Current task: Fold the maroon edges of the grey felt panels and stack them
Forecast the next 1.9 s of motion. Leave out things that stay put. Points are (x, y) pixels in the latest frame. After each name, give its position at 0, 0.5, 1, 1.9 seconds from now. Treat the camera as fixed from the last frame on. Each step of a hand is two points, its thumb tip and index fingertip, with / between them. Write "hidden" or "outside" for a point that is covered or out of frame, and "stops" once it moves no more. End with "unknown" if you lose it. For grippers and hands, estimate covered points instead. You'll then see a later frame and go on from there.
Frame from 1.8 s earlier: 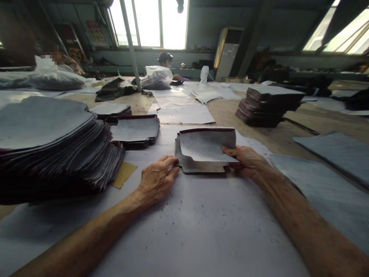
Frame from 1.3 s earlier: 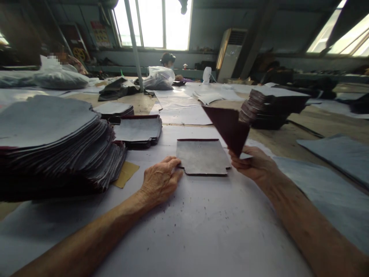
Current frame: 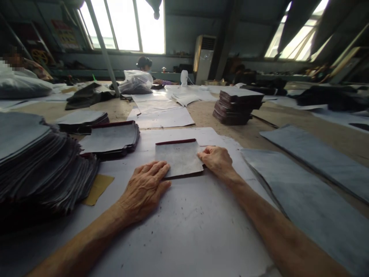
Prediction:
left hand: (167, 180)/(170, 167) (166, 182)/(169, 167) (162, 185)/(166, 168) (305, 262)/(337, 256)
right hand: (197, 153)/(201, 156) (198, 155)/(202, 151) (320, 246)/(313, 222) (331, 229)/(347, 242)

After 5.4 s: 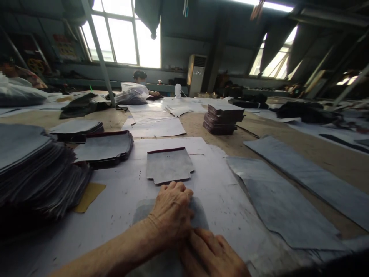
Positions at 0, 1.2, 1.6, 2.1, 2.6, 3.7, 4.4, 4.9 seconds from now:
grey felt panel with maroon edge: (167, 239) (169, 234) (169, 233) (170, 240) (171, 243) (179, 236) (178, 239) (174, 236)
left hand: (188, 209)/(191, 202) (155, 203)/(173, 204) (157, 207)/(173, 204) (158, 209)/(173, 205) (167, 202)/(180, 185) (187, 209)/(201, 210) (187, 211)/(199, 206) (151, 204)/(166, 201)
right hand: (195, 251)/(179, 241) (189, 202)/(178, 200) (187, 206)/(176, 202) (185, 208)/(173, 205) (186, 208)/(175, 206) (219, 215)/(200, 205) (219, 215)/(199, 200) (218, 200)/(208, 191)

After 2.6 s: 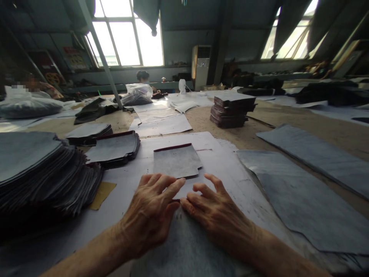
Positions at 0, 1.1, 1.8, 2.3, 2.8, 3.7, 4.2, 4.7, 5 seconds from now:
grey felt panel with maroon edge: (179, 242) (187, 235) (187, 238) (182, 236) (170, 235) (164, 231) (164, 232) (161, 229) (162, 229)
left hand: (173, 201)/(185, 183) (195, 207)/(209, 208) (194, 209)/(208, 204) (157, 202)/(172, 200) (146, 200)/(163, 198) (138, 208)/(154, 204) (140, 232)/(150, 226) (142, 232)/(150, 222) (144, 234)/(152, 222)
right hand: (193, 207)/(182, 204) (230, 214)/(209, 203) (230, 213)/(207, 198) (228, 198)/(216, 188) (208, 207)/(190, 201) (171, 208)/(162, 211) (169, 208)/(151, 200) (162, 206)/(145, 203) (163, 202)/(146, 200)

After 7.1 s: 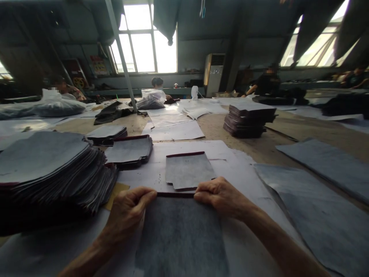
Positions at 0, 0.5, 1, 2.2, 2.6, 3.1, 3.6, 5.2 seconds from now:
grey felt panel with maroon edge: (180, 235) (189, 178) (191, 170) stops
grey felt panel with maroon edge: (317, 215) (317, 215) (317, 215) (317, 215) (317, 215) outside outside hidden
left hand: (157, 192)/(157, 197) (166, 155)/(168, 160) (171, 153)/(168, 154) (192, 186)/(191, 173) (193, 187)/(190, 172) (192, 181)/(187, 164) (270, 243)/(283, 233) (315, 242)/(315, 223)
right hand: (196, 197)/(199, 204) (209, 171)/(206, 174) (213, 169)/(214, 176) (234, 184)/(238, 186) (322, 254)/(314, 232) outside/(332, 246) outside/(345, 249) unknown

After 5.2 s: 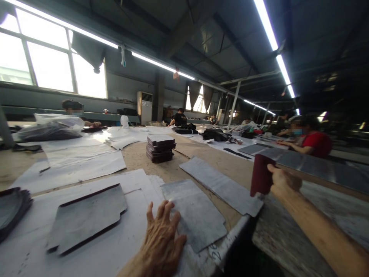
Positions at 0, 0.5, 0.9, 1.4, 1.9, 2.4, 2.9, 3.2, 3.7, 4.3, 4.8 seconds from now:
left hand: (183, 233)/(183, 217) (121, 213)/(131, 231) outside/(78, 267) outside/(79, 275) outside outside outside/(57, 257) outside/(108, 259) (109, 271)/(126, 260) outside/(133, 260) outside/(130, 262)

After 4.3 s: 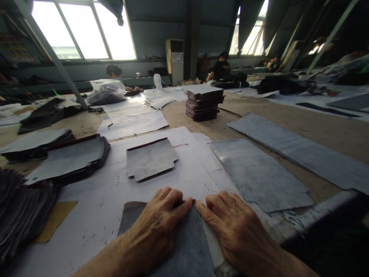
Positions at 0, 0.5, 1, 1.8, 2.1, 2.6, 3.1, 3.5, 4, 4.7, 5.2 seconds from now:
grey felt panel with maroon edge: (166, 243) (167, 245) (159, 247) (151, 243) (149, 244) (146, 241) (148, 234) (149, 233) (147, 240) (155, 240) (146, 230)
left hand: (175, 214)/(196, 203) (175, 216)/(194, 204) (130, 209)/(146, 200) (127, 213)/(144, 209) (129, 215)/(143, 210) (115, 213)/(132, 206) (108, 211)/(127, 204) (106, 219)/(118, 222) (108, 214)/(117, 217) (132, 207)/(137, 212) (116, 190)/(116, 199)
right hand: (217, 216)/(195, 206) (215, 214)/(192, 202) (211, 203)/(194, 198) (178, 197)/(167, 197) (150, 214)/(141, 214) (153, 213)/(137, 206) (152, 216)/(131, 209) (151, 216)/(128, 209) (154, 201)/(136, 199) (147, 206)/(149, 214) (168, 179)/(169, 187)

